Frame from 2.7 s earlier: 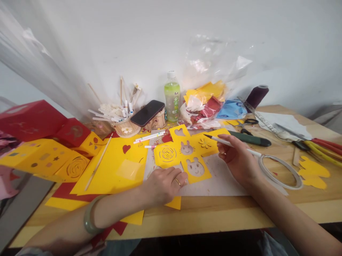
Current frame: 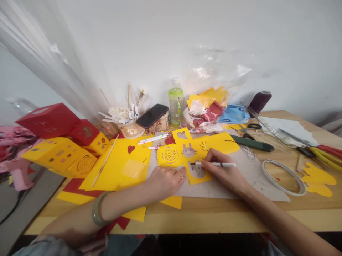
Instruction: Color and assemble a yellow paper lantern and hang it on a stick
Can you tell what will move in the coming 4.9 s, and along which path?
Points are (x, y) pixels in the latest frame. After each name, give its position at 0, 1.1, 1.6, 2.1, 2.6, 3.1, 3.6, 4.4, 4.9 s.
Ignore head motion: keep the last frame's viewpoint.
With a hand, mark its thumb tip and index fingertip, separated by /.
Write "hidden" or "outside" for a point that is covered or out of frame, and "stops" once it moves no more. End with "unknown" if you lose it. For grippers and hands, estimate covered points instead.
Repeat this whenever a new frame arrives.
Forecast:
white marker with black tip: (214, 164) (221, 162) (221, 162) (227, 159) (214, 165) (214, 165) (222, 162) (221, 163) (254, 147)
left hand: (184, 178)/(184, 170) (184, 177)/(184, 170) (184, 177)/(184, 170) (184, 177)/(183, 171) (184, 177)/(183, 170) (183, 177)/(184, 171) (183, 177)/(183, 170) (184, 177)/(183, 170) (190, 190)/(189, 178)
right hand: (202, 161)/(208, 166) (209, 159)/(218, 164) (210, 159)/(218, 164) (213, 156)/(220, 161) (202, 161)/(208, 166) (202, 161)/(208, 166) (211, 158)/(218, 163) (210, 160)/(218, 164) (240, 139)/(244, 141)

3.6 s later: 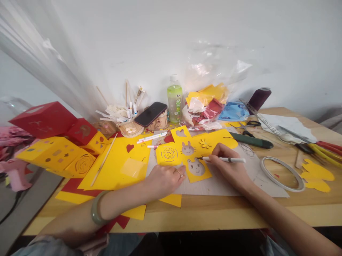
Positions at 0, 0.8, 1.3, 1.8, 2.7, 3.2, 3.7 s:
white marker with black tip: (221, 159) (221, 160) (254, 144) (257, 199) hidden hidden (238, 202)
left hand: (183, 175)/(183, 168) (184, 175)/(183, 168) (190, 187)/(189, 176) (197, 204)/(183, 193) (200, 218)/(188, 201) (193, 198)/(193, 198) (197, 201)/(193, 196)
right hand: (210, 156)/(218, 161) (210, 158)/(218, 162) (240, 136)/(244, 138) (248, 181)/(253, 203) unknown

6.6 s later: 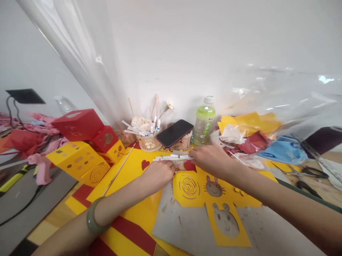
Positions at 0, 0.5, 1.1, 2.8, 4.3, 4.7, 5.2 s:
yellow paper lantern cutout: (216, 190) (216, 190) (216, 190) (216, 190) (228, 222) (233, 231) (234, 234)
white marker with black tip: (171, 159) (166, 159) (164, 160) (186, 167) hidden (171, 171) (171, 171)
white marker with pink tip: hidden hidden (220, 153) outside hidden outside (258, 228)
left hand: (170, 171)/(171, 171) (164, 170)/(165, 174) (136, 160)/(138, 161) (188, 161)/(194, 163) (202, 200)/(209, 211) (194, 192)/(203, 203) (198, 192)/(205, 186)
right hand: (197, 157)/(198, 160) (182, 164)/(182, 159) (216, 153)/(215, 157) (323, 218)/(298, 202) unknown

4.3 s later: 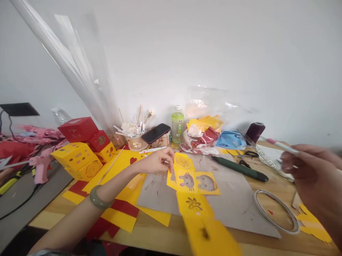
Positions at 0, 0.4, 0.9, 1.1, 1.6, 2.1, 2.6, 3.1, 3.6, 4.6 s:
yellow paper lantern cutout: (189, 186) (196, 197) (197, 200) (197, 203) stops
white marker with pink tip: (291, 150) (232, 171) (195, 175) (192, 176) (193, 177) (193, 178) (193, 178) (193, 183) stops
left hand: (169, 170)/(171, 174) (168, 173)/(174, 178) (172, 173)/(178, 169) stops
right hand: (286, 153)/(285, 154) (217, 164)/(221, 172) (186, 172)/(193, 178) (183, 172)/(191, 179) (184, 173)/(191, 180) (184, 174)/(191, 180) (183, 175)/(191, 181) (182, 179)/(189, 185) stops

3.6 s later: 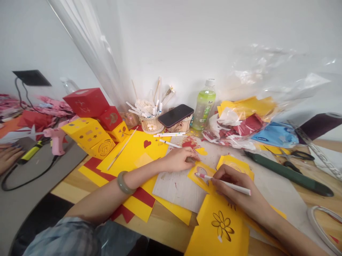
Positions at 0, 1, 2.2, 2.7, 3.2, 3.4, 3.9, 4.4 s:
white marker with pink tip: (226, 183) (227, 185) (231, 187) (231, 182) (230, 181) (231, 182) (233, 186) (232, 184)
right hand: (211, 178)/(219, 187) (212, 178)/(220, 187) (213, 176)/(224, 186) (215, 172)/(225, 183) (215, 172)/(224, 181) (216, 173)/(225, 182) (216, 175)/(226, 185) (217, 175)/(226, 186)

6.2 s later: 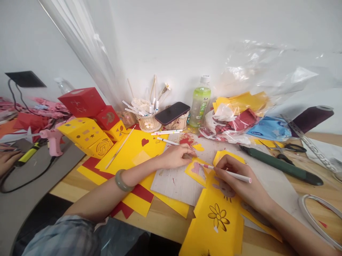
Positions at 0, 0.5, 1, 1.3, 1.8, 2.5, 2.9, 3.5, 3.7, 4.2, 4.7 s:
white marker with pink tip: (227, 174) (229, 173) (229, 174) (229, 176) (231, 179) (231, 174) (231, 173) (234, 181) (234, 178) stops
right hand: (215, 166)/(223, 176) (216, 167)/(225, 177) (215, 171)/(225, 179) (214, 170)/(223, 179) (215, 172)/(226, 181) (217, 168)/(228, 178) (217, 168)/(228, 177) (219, 173)/(232, 183) (217, 171)/(230, 181) (218, 173)/(229, 183) (218, 170)/(229, 179)

